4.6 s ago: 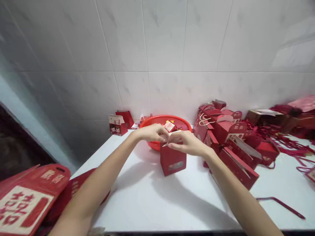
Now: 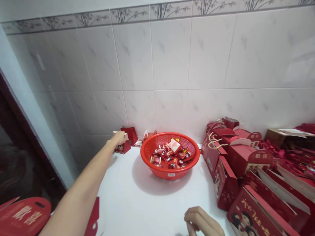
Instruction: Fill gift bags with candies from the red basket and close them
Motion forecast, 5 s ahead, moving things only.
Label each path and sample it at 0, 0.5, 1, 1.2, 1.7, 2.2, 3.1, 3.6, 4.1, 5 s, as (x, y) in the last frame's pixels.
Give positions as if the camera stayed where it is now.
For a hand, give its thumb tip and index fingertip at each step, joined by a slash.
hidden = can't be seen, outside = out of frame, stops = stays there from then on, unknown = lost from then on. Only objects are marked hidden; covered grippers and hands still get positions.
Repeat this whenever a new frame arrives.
cream and red cartoon couple gift bag: (122, 145) (121, 144) (124, 147) (127, 166) (170, 204) (168, 213) (169, 208) stops
handful of wrapped candies: hidden hidden hidden hidden hidden hidden hidden hidden (177, 152) (185, 163)
left hand: (125, 141)/(125, 139) (127, 140)/(128, 136) (123, 136)/(127, 136) (130, 142)/(133, 144) (184, 183)/(190, 180) (184, 181)/(184, 185) unknown

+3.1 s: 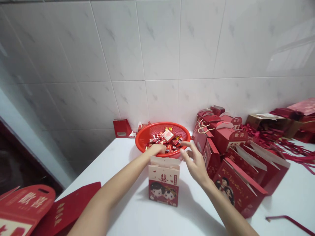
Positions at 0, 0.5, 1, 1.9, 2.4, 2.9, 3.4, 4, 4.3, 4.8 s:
handful of wrapped candies: hidden hidden (170, 139) (177, 147) (177, 151) (178, 148) (179, 146) (185, 143) (185, 141) (182, 141)
right hand: (181, 149)/(180, 145) (173, 145)/(172, 146) (172, 153)/(173, 151) (176, 153)/(174, 153) (176, 154)/(173, 154) (175, 155)/(172, 154) (177, 152)/(177, 142) (185, 145)/(184, 142) (188, 142)/(188, 139) (186, 144)/(183, 140)

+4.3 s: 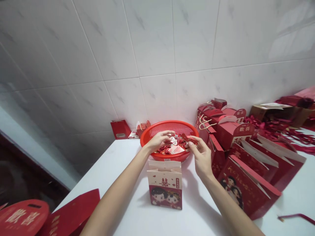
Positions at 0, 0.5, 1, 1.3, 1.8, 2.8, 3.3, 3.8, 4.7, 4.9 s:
handful of wrapped candies: (185, 140) (183, 140) (191, 141) (194, 140) (195, 143) (190, 138) (190, 139) (190, 139) (190, 139) (189, 142)
left hand: (172, 139)/(175, 134) (181, 143)/(182, 135) (183, 142)/(185, 130) (178, 151)/(184, 152) (176, 153)/(178, 152) (173, 130)/(175, 135) (164, 157)/(168, 158) (171, 140)/(171, 135) (176, 124)/(174, 125) (181, 130)/(176, 133)

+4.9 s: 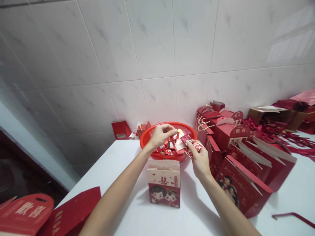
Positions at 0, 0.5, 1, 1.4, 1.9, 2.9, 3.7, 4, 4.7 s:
cream and red cartoon couple gift bag: (164, 185) (164, 185) (164, 185) (164, 185) (164, 185) (164, 185) (173, 170) (179, 172) (179, 176)
handful of wrapped candies: (188, 142) (187, 147) (185, 147) (185, 148) (186, 146) (186, 143) (193, 138) (195, 139) (179, 149)
left hand: (180, 131)/(176, 133) (181, 137)/(182, 136) (183, 136)/(183, 141) (184, 144)/(185, 140) (184, 144)/(185, 136) (167, 143)/(171, 138) (166, 151)/(173, 155) (169, 165)/(176, 155) (168, 172)/(177, 155)
right hand: (188, 141)/(186, 141) (184, 143)/(182, 140) (183, 144)/(181, 143) (183, 145)/(184, 140) (185, 144)/(187, 140) (187, 143)/(190, 139) (195, 140)/(198, 136) (198, 140)/(201, 135) (187, 148)/(184, 143)

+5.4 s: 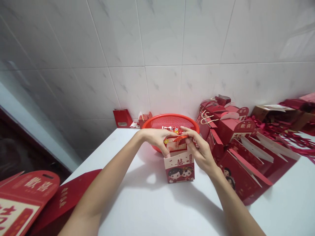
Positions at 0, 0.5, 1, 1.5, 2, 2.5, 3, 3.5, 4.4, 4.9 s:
handful of wrapped candies: (178, 143) (178, 143) (176, 145) (178, 145) (178, 148) (177, 149) (175, 150) (175, 149) (177, 152) hidden
left hand: (169, 160)/(181, 136) (170, 158)/(182, 136) (172, 160)/(183, 145) (174, 158)/(184, 143) (172, 157)/(184, 146) (167, 158)/(185, 144) (168, 158)/(186, 144) (167, 157)/(185, 141) stops
right hand: (188, 139)/(181, 135) (194, 136)/(185, 130) (180, 140)/(176, 125) (187, 136)/(183, 136) (187, 145)/(182, 142) (186, 144)/(183, 145) (185, 145)/(181, 148) (184, 144)/(183, 146) (184, 145)/(182, 151) (181, 152)/(180, 152)

